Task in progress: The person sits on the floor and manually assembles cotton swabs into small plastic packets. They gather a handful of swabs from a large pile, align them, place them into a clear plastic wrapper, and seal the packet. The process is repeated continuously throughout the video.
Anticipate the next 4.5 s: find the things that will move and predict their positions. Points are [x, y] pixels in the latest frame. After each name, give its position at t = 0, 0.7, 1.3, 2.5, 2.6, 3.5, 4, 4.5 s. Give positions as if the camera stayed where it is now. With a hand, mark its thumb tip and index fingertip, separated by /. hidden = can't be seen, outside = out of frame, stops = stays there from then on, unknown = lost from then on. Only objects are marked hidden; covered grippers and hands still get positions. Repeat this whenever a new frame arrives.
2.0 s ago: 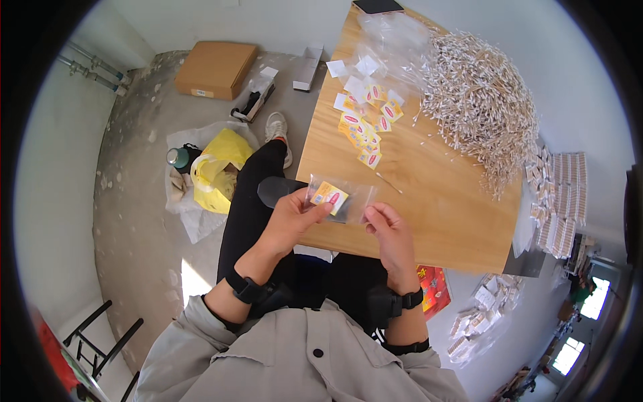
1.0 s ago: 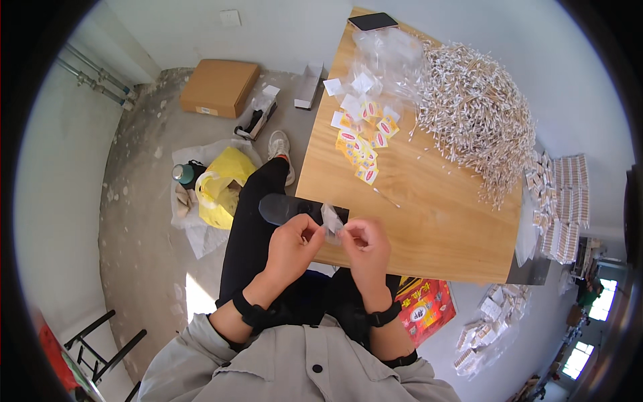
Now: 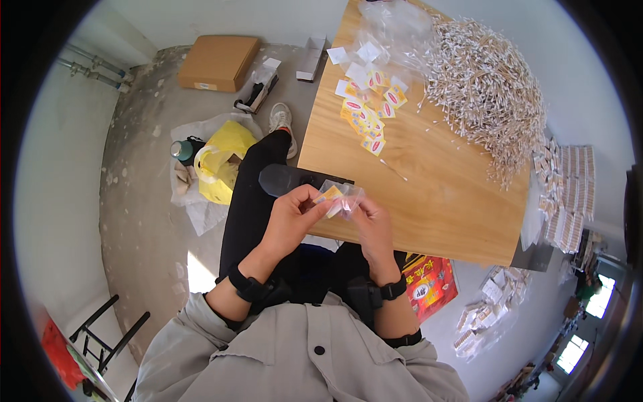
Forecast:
clear plastic bag: [341, 200] [294, 189] [294, 223] [240, 187] [242, 183] [290, 181] stops
yellow label card: [334, 200] [311, 200] [297, 223] [332, 195] [337, 195] [385, 152] [372, 144] [372, 144]
left hand: [330, 202]/[321, 208] [275, 185]/[272, 190] [296, 241]/[302, 194] [248, 204]/[248, 167] [247, 199]/[250, 162] [295, 210]/[309, 174] [382, 214]/[394, 175] [391, 212]/[398, 176]
right hand: [343, 203]/[339, 203] [321, 204]/[317, 205] [306, 220]/[310, 217] [343, 198]/[343, 199] [347, 199]/[347, 200] [386, 148]/[389, 143] [406, 164]/[416, 154] [447, 134]/[456, 130]

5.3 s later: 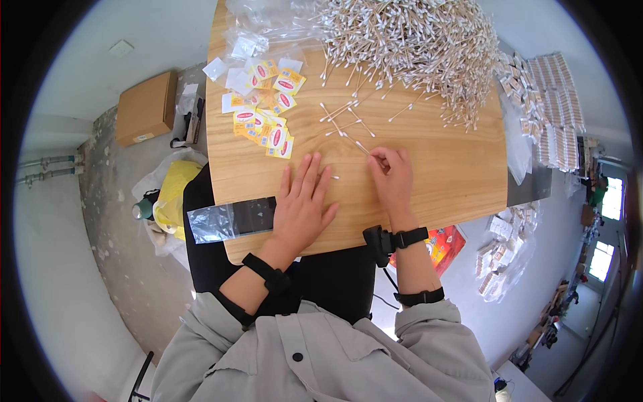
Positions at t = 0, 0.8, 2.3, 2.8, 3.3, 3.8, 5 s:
row of cotton swabs: [344, 119] [324, 166] [321, 174] [317, 181] [319, 182] [322, 184] [321, 198]
right hand: [366, 164]/[373, 154] [336, 151]/[337, 146] [344, 162]/[343, 153] [367, 177]/[370, 169] [327, 172]/[330, 158] [351, 166]/[345, 158] [365, 176]/[368, 160]

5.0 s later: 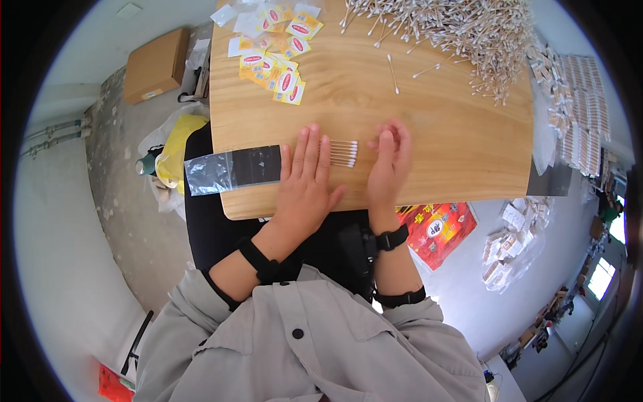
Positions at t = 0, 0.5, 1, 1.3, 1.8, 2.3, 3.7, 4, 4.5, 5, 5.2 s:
row of cotton swabs: [333, 153] [335, 156] [335, 154] [334, 155] [333, 157] [340, 160] [323, 164] stops
single cotton swab: [393, 73] [364, 119] [347, 141] hidden hidden hidden hidden hidden hidden hidden hidden
single cotton swab: [426, 71] [426, 71] [433, 75] [340, 119] hidden hidden hidden hidden hidden hidden hidden
left hand: [341, 188]/[324, 136] [352, 192]/[335, 139] [352, 192]/[336, 139] [350, 193]/[335, 139] [341, 185]/[320, 121] [350, 182]/[339, 123] [325, 200]/[300, 140] [330, 189]/[321, 145] [334, 188]/[325, 145] stops
right hand: [384, 131]/[389, 116] [374, 118]/[381, 108] [426, 80]/[431, 76] [369, 129]/[374, 118] [394, 143]/[398, 140] [390, 139]/[381, 125] [380, 158]/[371, 130] [364, 125]/[371, 111] [382, 38]/[390, 39] [365, 89]/[368, 83] [344, 68]/[351, 62]

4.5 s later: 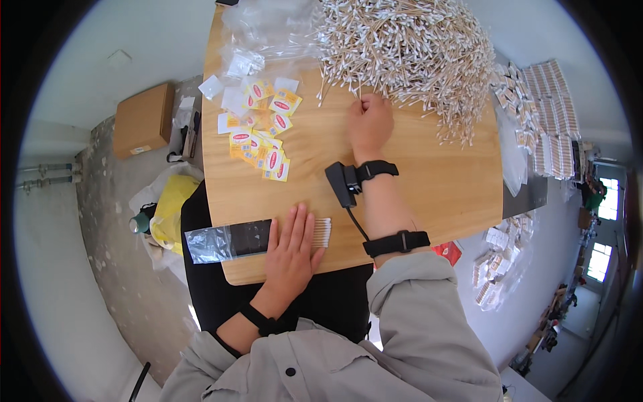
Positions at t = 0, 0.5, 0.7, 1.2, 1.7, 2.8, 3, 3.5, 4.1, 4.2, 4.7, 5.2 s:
small bunch of cotton swabs: hidden hidden hidden hidden hidden hidden hidden hidden hidden hidden [309, 208] [332, 191]
right hand: [354, 104]/[361, 103] [342, 159]/[345, 152] [322, 139]/[328, 133] [337, 201]/[338, 194] [330, 180]/[334, 174] [329, 215]/[331, 209] [338, 211]/[339, 205] [344, 214]/[337, 193] [351, 209]/[337, 186] [347, 209]/[334, 185] [319, 207]/[319, 199] [348, 199]/[351, 188]

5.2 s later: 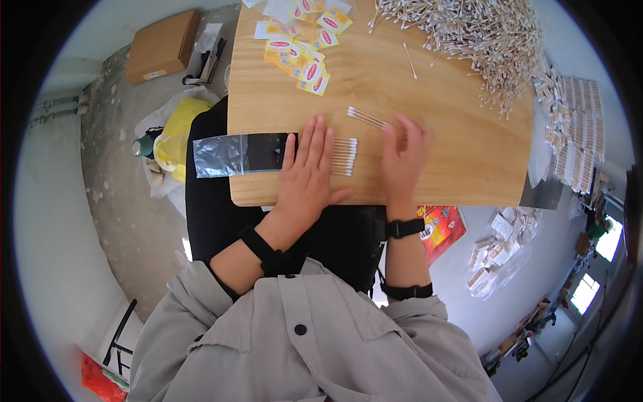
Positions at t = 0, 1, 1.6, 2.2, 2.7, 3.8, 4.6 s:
row of cotton swabs: [334, 157] [284, 148] [288, 149] [281, 153] [274, 149] [285, 149] [285, 148]
left hand: [347, 191]/[328, 126] [308, 177]/[282, 120] [309, 175]/[280, 121] [299, 199]/[278, 146] [282, 174]/[261, 128] [306, 189]/[278, 136] [308, 189]/[275, 135]
right hand: [385, 131]/[390, 120] [314, 127]/[312, 100] [322, 122]/[324, 102] [303, 117]/[301, 93] [299, 115]/[299, 94] [331, 125]/[325, 104] [325, 123]/[330, 104]

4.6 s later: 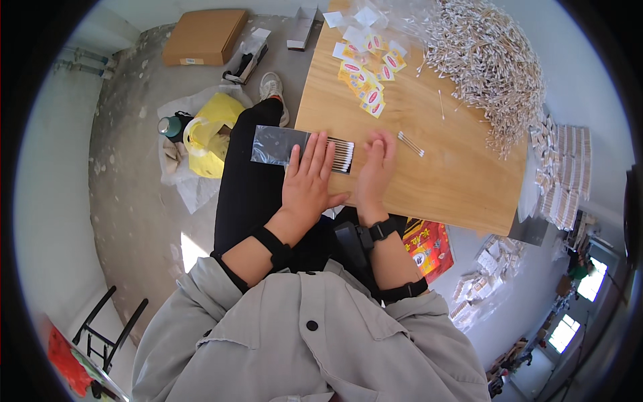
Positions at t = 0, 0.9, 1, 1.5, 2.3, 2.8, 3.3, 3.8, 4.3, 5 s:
clear plastic bag: [275, 146] [280, 142] [281, 141] [280, 142] [279, 145] [282, 145] [283, 146] [282, 146] [285, 146] [289, 148]
row of cotton swabs: [334, 155] [325, 154] [323, 152] [325, 152] [310, 151] [305, 149] [308, 151] [305, 150] [297, 148] [300, 151]
left hand: [345, 195]/[330, 142] [305, 157]/[293, 154] [305, 154]/[292, 151] [300, 148]/[290, 146] [278, 133]/[255, 113] [279, 130]/[282, 135] [282, 132]/[285, 137] [280, 130]/[283, 135] [279, 131]/[281, 138] [256, 125]/[272, 132]
right hand: [374, 141]/[377, 126] [348, 131]/[355, 112] [347, 130]/[354, 111] [345, 130]/[352, 110] [330, 127]/[334, 106] [328, 126]/[333, 105] [337, 138]/[345, 123] [328, 137]/[339, 120] [322, 136]/[331, 120] [362, 90]/[384, 77]

